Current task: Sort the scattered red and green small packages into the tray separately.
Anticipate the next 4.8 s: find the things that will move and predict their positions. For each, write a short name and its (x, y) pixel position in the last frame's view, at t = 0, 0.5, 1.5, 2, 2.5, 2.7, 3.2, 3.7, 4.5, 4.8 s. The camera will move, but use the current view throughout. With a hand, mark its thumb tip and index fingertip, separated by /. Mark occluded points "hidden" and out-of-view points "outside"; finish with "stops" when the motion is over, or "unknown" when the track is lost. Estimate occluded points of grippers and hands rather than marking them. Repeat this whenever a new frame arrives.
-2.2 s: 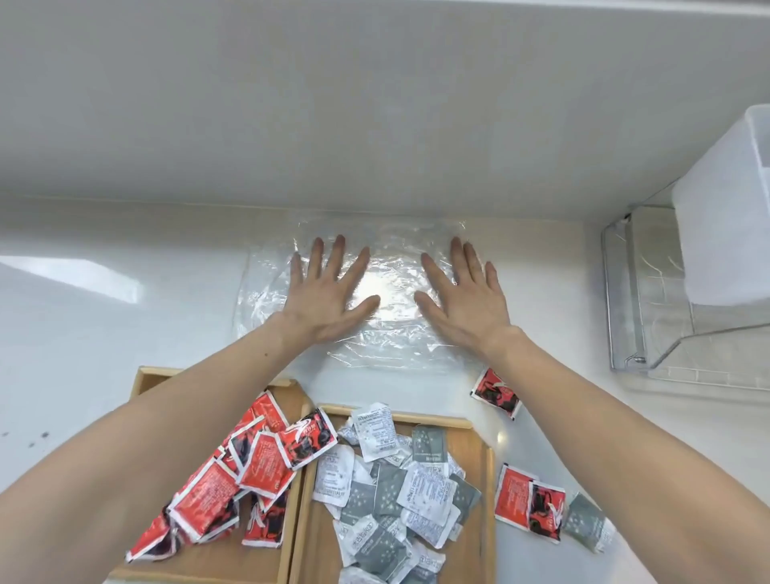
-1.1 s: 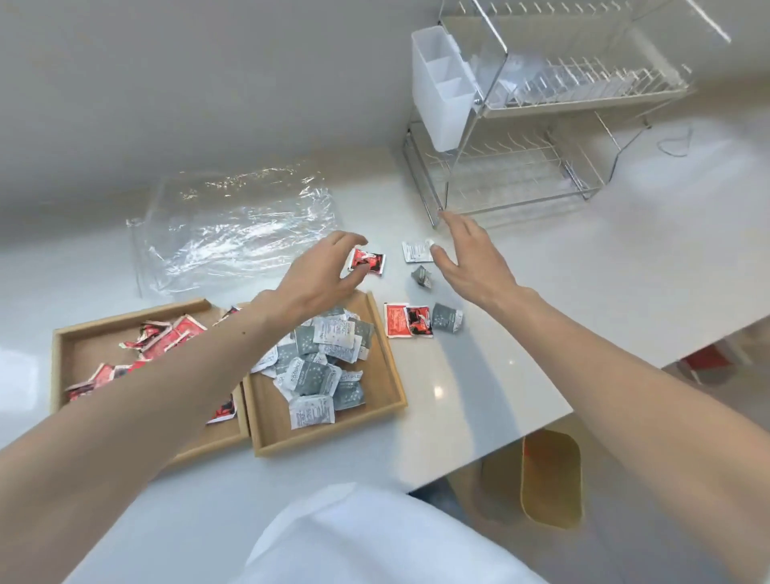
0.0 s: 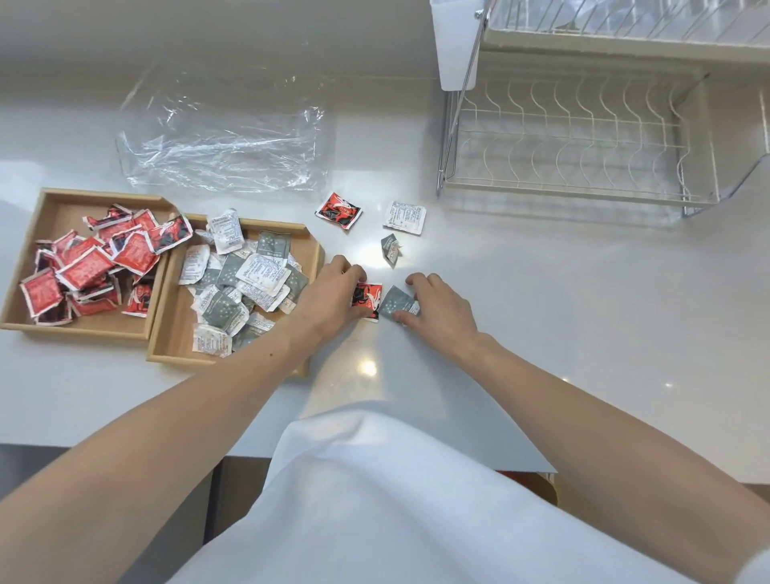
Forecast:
pair of red packets: (367, 300) (360, 295) (342, 222) (348, 228) (317, 216) (269, 236) (161, 297) (111, 295) (108, 287) (106, 287)
red and black packet: (339, 211) (339, 211) (347, 212) (351, 222) (326, 210) (280, 230) (165, 290) (115, 292) hidden hidden
green packet: (398, 303) (401, 302) (385, 251) (399, 222) (398, 227) (375, 240) (292, 300) (283, 328) (282, 321) (284, 319)
crumpled green packet: (391, 249) (391, 249) (392, 240) (400, 217) (394, 225) (371, 237) (288, 304) hidden hidden hidden
green packet with white printed back: (405, 217) (405, 217) (405, 217) (396, 211) (389, 223) (365, 233) (289, 309) hidden hidden hidden
left hand: (370, 312)/(361, 281) (353, 305)/(357, 274) (340, 231)/(342, 192) (340, 235)/(343, 205) (328, 228)/(316, 216) (284, 247)/(276, 238) (175, 306)/(170, 299) (113, 308)/(110, 293) (105, 300)/(91, 265) (103, 297)/(90, 263)
right hand: (396, 312)/(411, 285) (406, 310)/(414, 287) (387, 260)/(394, 242) (402, 233)/(415, 216) (394, 243)/(402, 224) (369, 256)/(375, 237) (280, 315)/(290, 292) (272, 341)/(273, 316) (280, 333)/(278, 300) (279, 325)/(283, 295)

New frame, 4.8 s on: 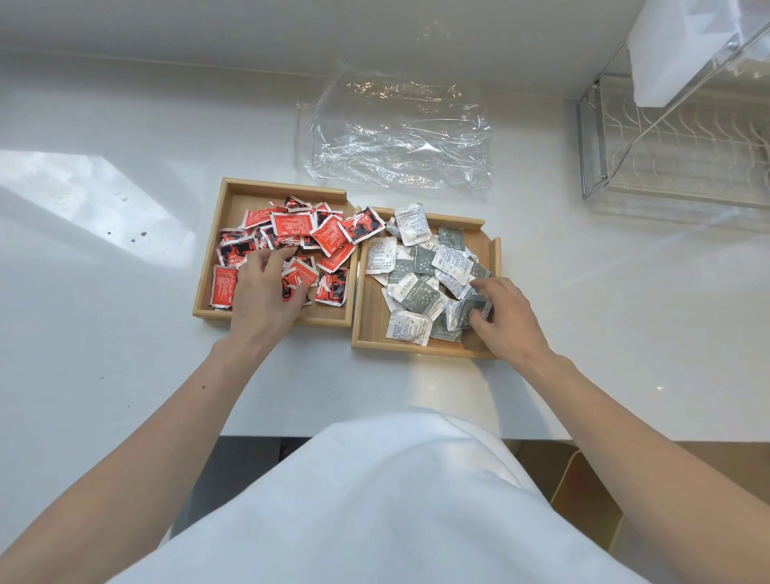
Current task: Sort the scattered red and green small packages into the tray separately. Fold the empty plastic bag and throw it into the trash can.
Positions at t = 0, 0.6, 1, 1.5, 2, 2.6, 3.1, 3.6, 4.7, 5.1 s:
clear plastic bag: (399, 130) (399, 130) (399, 130) (402, 147) (418, 111) outside hidden hidden hidden hidden
pair of red packets: (297, 276) (289, 285) (284, 291) (284, 291) (284, 291) (284, 291) hidden hidden hidden hidden
left hand: (304, 285)/(291, 252) (344, 231)/(335, 203) (396, 129)/(394, 96) (392, 118)/(397, 81) (396, 97)/(389, 72) outside unknown
right hand: (476, 313)/(473, 284) (463, 262)/(472, 226) (466, 184)/(498, 162) (456, 153)/(478, 155) (488, 110)/(483, 90) outside unknown

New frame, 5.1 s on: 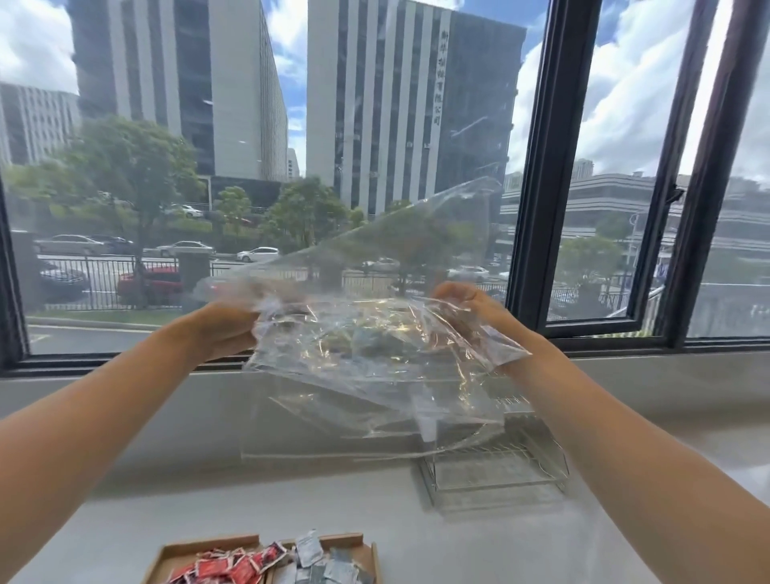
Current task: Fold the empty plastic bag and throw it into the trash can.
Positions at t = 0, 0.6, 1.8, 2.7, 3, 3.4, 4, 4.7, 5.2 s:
clear plastic bag: (379, 337) (393, 379) (366, 325) (421, 343) (423, 367) (491, 404) outside outside outside
left hand: (301, 328)/(302, 315) (281, 339)/(298, 336) (344, 317)/(340, 308) (358, 334)/(362, 314) (369, 322)/(383, 322) (463, 400)/(472, 357) outside/(710, 561) outside outside
right hand: (436, 315)/(433, 300) (465, 324)/(444, 330) (424, 310)/(389, 286) (463, 338)/(459, 312) (500, 339)/(453, 338) (571, 392)/(529, 384) outside outside outside

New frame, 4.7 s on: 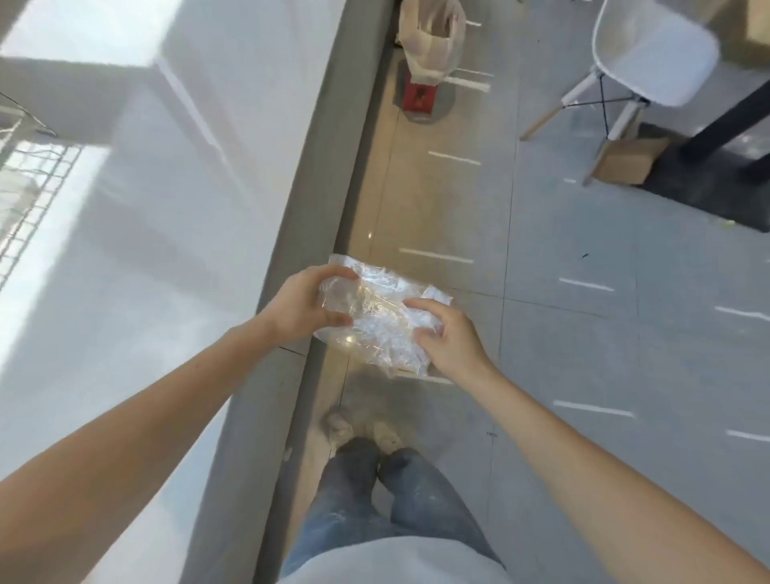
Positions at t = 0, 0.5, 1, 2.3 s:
clear plastic bag: (383, 315) (419, 331) (427, 334) (399, 317)
left hand: (353, 325)/(357, 283) (389, 333)/(402, 301) (401, 335)/(412, 314) (392, 325)/(396, 313)
right hand: (422, 333)/(405, 305) (431, 350)/(435, 324) (435, 352)/(437, 333) (417, 334)/(419, 324)

